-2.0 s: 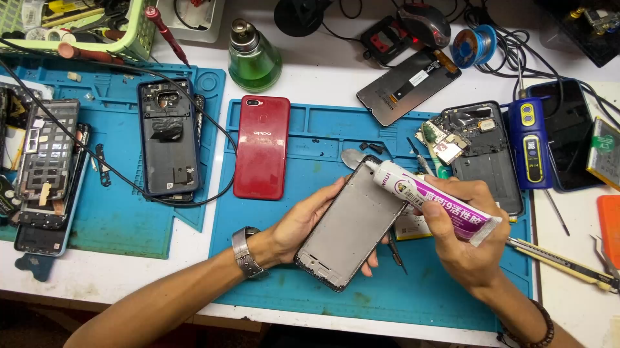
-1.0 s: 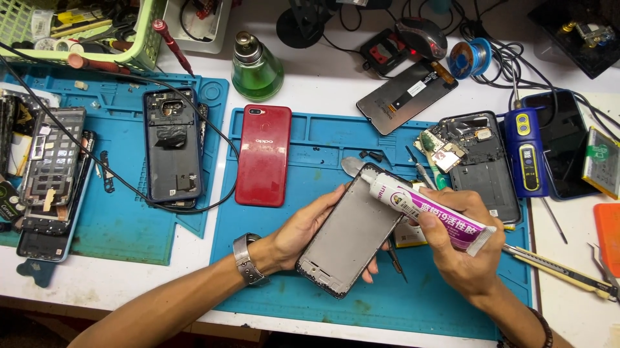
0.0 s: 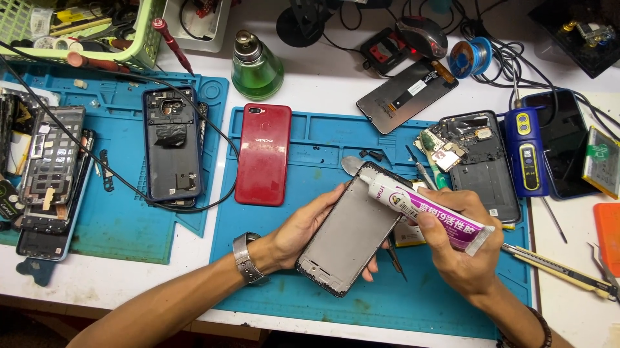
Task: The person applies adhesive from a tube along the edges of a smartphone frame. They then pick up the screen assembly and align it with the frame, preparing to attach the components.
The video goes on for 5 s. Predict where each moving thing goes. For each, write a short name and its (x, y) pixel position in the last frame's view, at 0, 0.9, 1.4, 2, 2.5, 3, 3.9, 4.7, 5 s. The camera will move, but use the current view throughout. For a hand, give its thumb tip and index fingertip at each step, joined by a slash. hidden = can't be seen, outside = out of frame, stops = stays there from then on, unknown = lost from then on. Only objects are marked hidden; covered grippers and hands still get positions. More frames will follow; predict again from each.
white and purple adhesive tube: (428, 214) (428, 213) (426, 213) (423, 217) (424, 217) (422, 218) (421, 218) (442, 205) (474, 185)
left hand: (342, 185)/(391, 224) (343, 185)/(391, 227) (342, 185)/(392, 224) (342, 184)/(392, 223) (343, 185)/(392, 226) (342, 184)/(392, 219) (342, 184)/(392, 222) (342, 184)/(392, 218) (338, 176)/(385, 193)
right hand: (422, 218)/(425, 198) (422, 217)/(424, 200) (422, 219)/(424, 202) (417, 222)/(421, 203) (418, 222)/(422, 204) (415, 222)/(418, 203) (415, 223)/(418, 202) (435, 213)/(444, 194) (479, 190)/(487, 172)

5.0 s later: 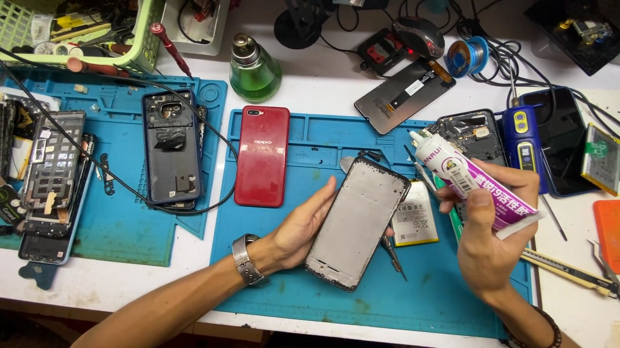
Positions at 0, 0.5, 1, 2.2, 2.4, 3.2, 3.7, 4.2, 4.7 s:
gray smartphone frame with black rim: (357, 223) (375, 212) (372, 223) stops
white and purple adhesive tube: (470, 184) (458, 190) (389, 230) (395, 225) (392, 226) (388, 230) (389, 229) (390, 229) (387, 233)
left hand: (335, 177)/(383, 193) (309, 161)/(343, 168) (329, 174)/(369, 165) (330, 176)/(374, 170) stops
right hand: (475, 189)/(483, 171) (453, 202)/(462, 175) (389, 243)/(382, 213) (391, 235)/(393, 207) (388, 237)/(388, 208) (385, 242)/(385, 212) (386, 241)/(386, 212) (387, 240)/(386, 210) (384, 246)/(383, 219)

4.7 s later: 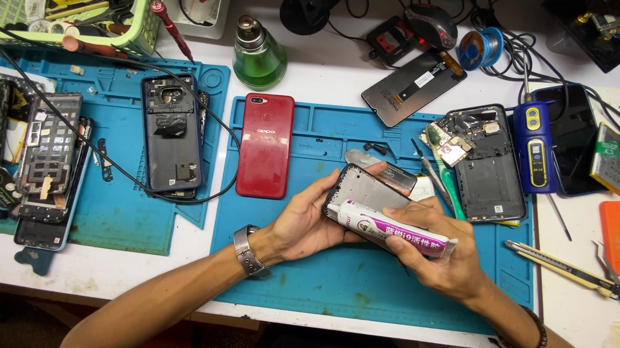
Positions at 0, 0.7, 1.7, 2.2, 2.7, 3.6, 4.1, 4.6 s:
white and purple adhesive tube: (393, 229) (392, 232) (411, 212) (408, 215) (412, 212) (414, 212) (415, 210) (470, 190)
left hand: (339, 170)/(383, 164) (339, 169)/(383, 164) (341, 172)/(389, 176) (341, 171)/(389, 177) (341, 172)/(390, 178) (340, 173)/(387, 179) (338, 175)/(380, 184) (319, 153)/(372, 182)
right hand: (390, 241)/(390, 214) (388, 245)/(387, 216) (405, 223)/(412, 194) (403, 229)/(408, 199) (408, 223)/(411, 194) (410, 222)/(414, 194) (410, 220)/(416, 192) (466, 201)/(479, 181)

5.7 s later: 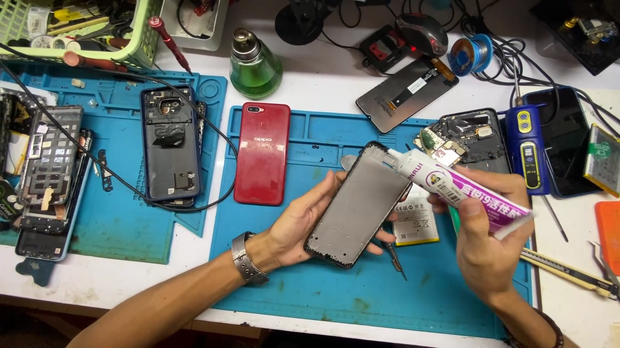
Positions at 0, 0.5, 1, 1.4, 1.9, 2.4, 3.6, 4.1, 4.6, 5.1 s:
gray smartphone frame with black rim: (358, 205) (357, 215) stops
white and purple adhesive tube: (459, 191) (434, 198) (433, 195) (434, 196) (433, 196) (433, 197) (432, 198) stops
left hand: (333, 171)/(388, 184) (341, 180)/(395, 204) (343, 182)/(395, 208) (343, 183)/(395, 212) stops
right hand: (466, 200)/(470, 178) (428, 207)/(440, 183) (427, 205)/(438, 183) (428, 203)/(439, 182) (427, 205)/(439, 183) (426, 206)/(437, 183) (425, 207)/(434, 183) (425, 208)/(433, 187) (423, 208)/(429, 191) (421, 211)/(428, 192)

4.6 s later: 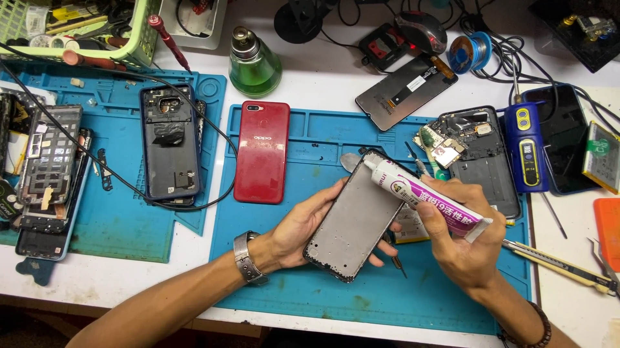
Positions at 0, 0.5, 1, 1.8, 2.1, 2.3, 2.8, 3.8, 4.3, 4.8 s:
white and purple adhesive tube: (429, 198) (428, 199) (427, 199) (426, 201) (427, 201) (425, 204) (423, 205) stops

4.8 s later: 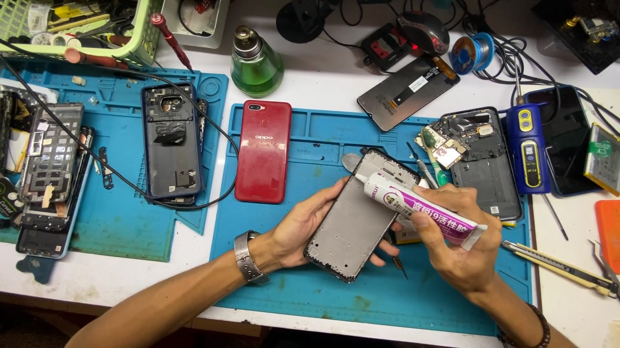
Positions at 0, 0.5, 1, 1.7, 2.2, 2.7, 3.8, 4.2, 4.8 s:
white and purple adhesive tube: (422, 209) (422, 210) (421, 210) (420, 210) (421, 211) (420, 212) (412, 219) (413, 218) (457, 212)
left hand: (342, 180)/(395, 210) (342, 180)/(396, 208) (341, 181)/(393, 201) (342, 180)/(395, 206) (342, 180)/(395, 202) (341, 179)/(395, 201) (342, 179)/(394, 205) (340, 181)/(387, 199) (341, 179)/(394, 207)
right hand: (416, 215)/(421, 195) (416, 216)/(422, 195) (414, 216)/(420, 196) (414, 217)/(419, 196) (414, 217)/(419, 197) (414, 218)/(419, 197) (405, 228)/(410, 202) (408, 226)/(412, 200) (457, 222)/(465, 198)

